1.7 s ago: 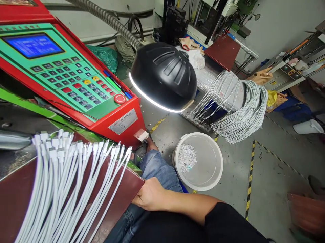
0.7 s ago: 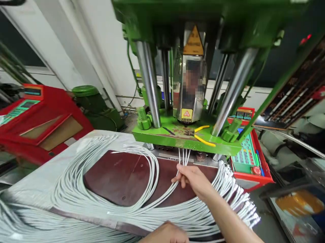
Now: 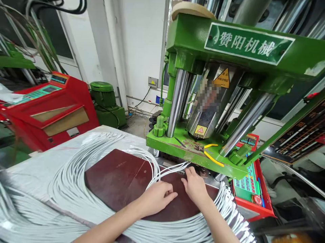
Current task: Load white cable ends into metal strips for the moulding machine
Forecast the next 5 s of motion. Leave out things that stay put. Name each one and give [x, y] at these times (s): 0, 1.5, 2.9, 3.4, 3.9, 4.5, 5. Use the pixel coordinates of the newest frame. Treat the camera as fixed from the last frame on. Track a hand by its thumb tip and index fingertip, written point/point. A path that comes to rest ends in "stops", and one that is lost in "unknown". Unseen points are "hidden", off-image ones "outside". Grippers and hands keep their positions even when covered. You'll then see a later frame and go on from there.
bunch of four white cables: hidden [199, 214] hidden hidden outside outside outside
bunch of four white cables: [169, 171] [183, 185] stops
left hand: [176, 192]/[169, 200] [191, 224]/[180, 226] unknown
right hand: [187, 177]/[186, 171] [207, 222]/[193, 221] unknown

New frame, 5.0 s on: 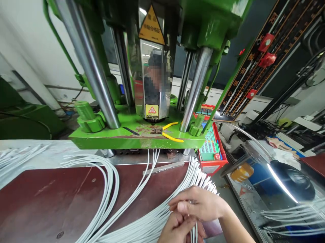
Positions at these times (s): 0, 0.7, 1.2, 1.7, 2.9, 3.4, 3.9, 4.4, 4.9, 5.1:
flat metal strip: [164, 168] [175, 169] [200, 188] [196, 188] [197, 187] [202, 190] [202, 192] [202, 191] [199, 191] [196, 191]
bunch of four white cables: [193, 229] [183, 223] [185, 219] [188, 222] [188, 224] [192, 225] [190, 227] [192, 226] [195, 222] [193, 222]
left hand: [197, 211]/[198, 225] [190, 208]/[189, 219] [202, 211]/[198, 227] [204, 211]/[200, 226] [201, 206]/[195, 218] [197, 204]/[194, 208] [196, 204]/[194, 216] [193, 199]/[193, 211] [193, 203]/[187, 225] [191, 200]/[183, 224]
right hand: [177, 200]/[169, 206] [183, 174]/[182, 169] [197, 180]/[187, 175] [197, 185]/[187, 180] [200, 186]/[189, 180] [203, 185]/[192, 181] [202, 189]/[191, 184] [205, 189]/[193, 183] [202, 190]/[191, 184] [200, 191]/[189, 185]

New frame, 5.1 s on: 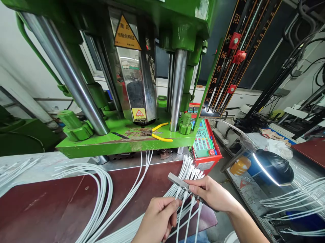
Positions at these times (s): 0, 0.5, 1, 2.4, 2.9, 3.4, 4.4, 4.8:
flat metal strip: [186, 187] [175, 172] [147, 179] [153, 175] stops
flat metal strip: hidden hidden hidden hidden hidden [143, 141] [165, 194] [166, 197]
bunch of four white cables: [188, 217] [179, 200] [160, 200] [161, 186] stops
bunch of four white cables: [141, 177] [141, 177] [137, 177] [132, 172] [130, 165] [137, 170] [175, 237] [176, 241]
left hand: [182, 196]/[175, 220] [153, 178]/[155, 180] [148, 148]/[153, 152] [147, 149]/[151, 151] [144, 149]/[150, 150] [143, 160]/[150, 161] [158, 182]/[160, 198] [160, 184]/[163, 197]
right hand: [190, 186]/[181, 182] [178, 176]/[173, 175] [156, 175]/[151, 176] [163, 144]/[164, 144] unknown

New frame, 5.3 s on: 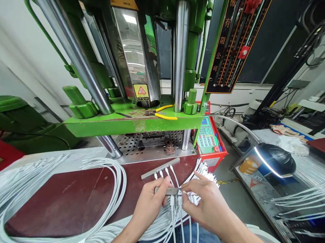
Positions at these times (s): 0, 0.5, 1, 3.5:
flat metal strip: [172, 191] [191, 195] [192, 197] hidden
bunch of four white cables: [178, 219] [201, 224] [195, 227] hidden
white plastic moulding scrap: [180, 193] [213, 204] [248, 204] hidden
left hand: [171, 177]/[172, 194] [187, 178]/[186, 198] [184, 180]/[182, 196] unknown
right hand: [186, 195]/[182, 199] [224, 211]/[215, 207] [253, 209]/[246, 201] [171, 155]/[169, 157]

